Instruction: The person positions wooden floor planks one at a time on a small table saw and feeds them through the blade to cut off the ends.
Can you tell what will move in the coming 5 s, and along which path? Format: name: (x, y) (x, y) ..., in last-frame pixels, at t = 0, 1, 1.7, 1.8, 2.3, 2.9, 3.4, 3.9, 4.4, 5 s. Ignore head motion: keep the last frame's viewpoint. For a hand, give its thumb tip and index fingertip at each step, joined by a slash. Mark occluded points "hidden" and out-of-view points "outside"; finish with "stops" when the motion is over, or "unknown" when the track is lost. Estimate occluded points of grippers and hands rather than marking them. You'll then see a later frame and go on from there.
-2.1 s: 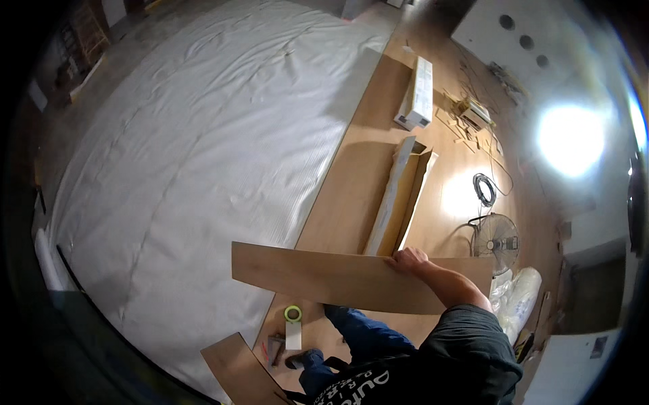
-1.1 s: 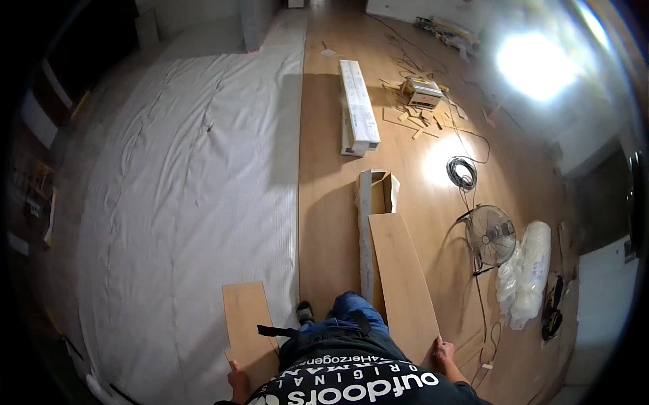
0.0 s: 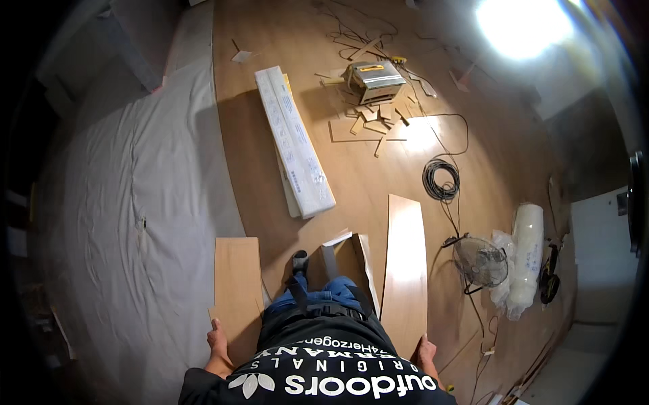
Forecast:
long wooden floor plank: (406, 283) (450, 153) (429, 100) (426, 98) (411, 97) (387, 106) (378, 112) (384, 97) (383, 86) (384, 84)
stack of one long and one short wooden plank: (237, 299) (284, 133) (276, 38) (277, 38) (278, 62) (267, 72) (290, 44) stops
small table saw with yellow dust bag: (376, 80) (376, 80) (376, 80) (376, 80) (376, 80) (376, 80) (376, 80) (376, 80) (380, 69) (385, 63)
left hand: (217, 318)/(220, 333) (258, 142)/(252, 166) (256, 35)/(244, 44) (257, 33)/(245, 43) (258, 57)/(248, 65) (247, 75)/(241, 83) (278, 44)/(273, 46) (360, 62)/(358, 58) (350, 61)/(351, 64) (349, 68)/(349, 70)
right hand: (426, 332)/(423, 343) (474, 181)/(474, 198) (441, 102)/(438, 113) (439, 99)/(436, 110) (416, 95)/(413, 103) (395, 104)/(392, 109) (390, 114)/(385, 117) (394, 102)/(389, 102) (393, 93)/(390, 91) (395, 92)/(393, 90)

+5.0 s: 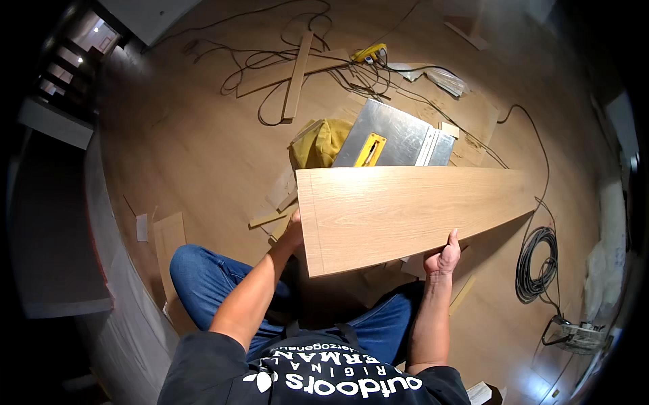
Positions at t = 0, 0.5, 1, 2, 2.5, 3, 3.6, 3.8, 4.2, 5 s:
long wooden floor plank: (416, 209) (418, 209) (422, 217) (270, 91) (319, 69) (230, 85) (261, 107) (271, 102) (303, 97) (298, 100)
small table saw with yellow dust bag: (390, 149) (387, 173) stops
left hand: (313, 211)/(317, 207) (318, 206)/(319, 195) (295, 234)/(289, 213) (223, 92)/(239, 93) (269, 62)/(288, 52) (174, 71)/(193, 63) (194, 95)/(206, 91) (217, 98)/(227, 97) (256, 98)/(262, 99) (244, 95)/(251, 96)
right hand: (455, 228)/(445, 217) (454, 224)/(444, 214) (466, 222)/(456, 212) (335, 142)/(335, 144) (368, 63)/(357, 69) (429, 85)/(432, 92) (426, 126)/(430, 132) (439, 110)/(440, 113) (405, 111)/(415, 102) (401, 116)/(406, 102)

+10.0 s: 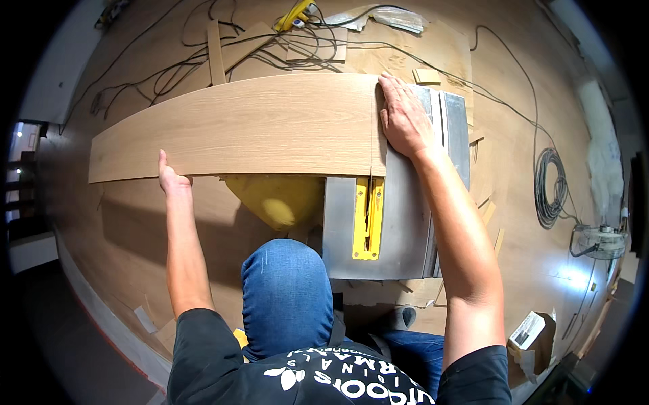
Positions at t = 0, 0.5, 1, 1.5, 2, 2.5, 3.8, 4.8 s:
long wooden floor plank: (228, 130) (226, 131) (226, 134) (224, 137) (222, 139) (222, 141) (222, 152) (221, 162)
left hand: (161, 148)/(171, 145) (160, 151)/(171, 147) (160, 154)/(171, 149) (159, 155)/(170, 152) (159, 156)/(169, 152) (159, 158)/(169, 154) (159, 169)/(169, 164) (158, 179)/(170, 172)
right hand: (387, 107)/(386, 77) (387, 110)/(386, 79) (388, 114)/(387, 82) (389, 117)/(388, 86) (389, 118)/(388, 87) (390, 121)/(389, 90) (389, 134)/(389, 100) (391, 145)/(390, 112)

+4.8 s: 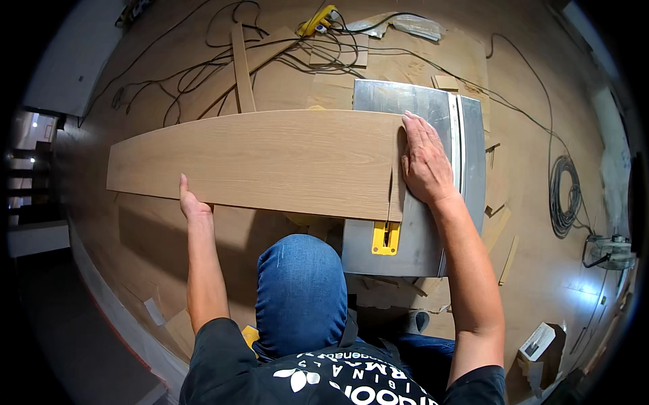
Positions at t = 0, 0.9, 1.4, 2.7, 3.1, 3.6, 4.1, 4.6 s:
long wooden floor plank: (246, 160) (245, 167) (245, 170) (247, 176) (246, 178) (245, 183) (245, 189) (245, 196)
left hand: (182, 174)/(193, 168) (182, 178)/(193, 173) (182, 182)/(194, 175) (180, 187)/(192, 181) (182, 189)/(193, 182) (182, 193)/(194, 185) (181, 197)/(193, 189) (180, 204)/(192, 196)
right hand: (410, 149)/(410, 117) (412, 157)/(410, 124) (413, 162)/(413, 126) (413, 171)/(413, 134) (412, 175)/(414, 137) (414, 179)/(416, 143) (414, 185)/(415, 148) (410, 193)/(412, 157)

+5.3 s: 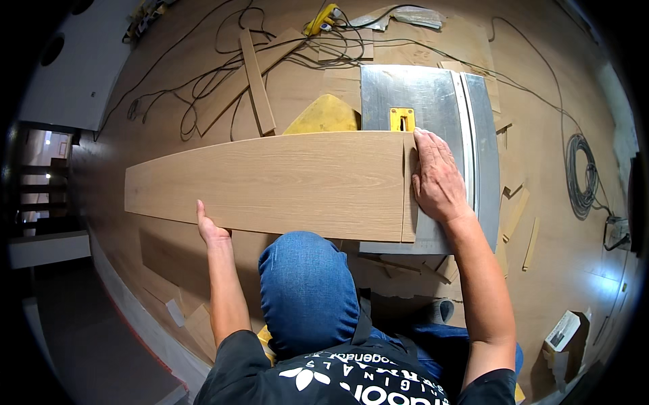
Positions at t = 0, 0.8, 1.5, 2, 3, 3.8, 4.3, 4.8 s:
long wooden floor plank: (262, 184) (262, 188) (263, 190) (262, 191) (198, 196) (232, 219) (203, 182) hidden
narrow plank end offcut: hidden hidden hidden (410, 197) (436, 243) (528, 259) hidden hidden
left hand: (197, 200)/(209, 192) (197, 202)/(209, 195) (197, 204)/(209, 196) (197, 204)/(209, 196) (167, 213)/(174, 212) (200, 243)/(208, 245) (283, 175)/(287, 186) (358, 111)/(352, 125)
right hand: (424, 169)/(421, 132) (423, 175)/(421, 136) (424, 176)/(422, 138) (423, 179)/(423, 140) (443, 237)/(465, 195) (534, 238)/(547, 215) (499, 175)/(488, 185) (491, 172)/(485, 185)

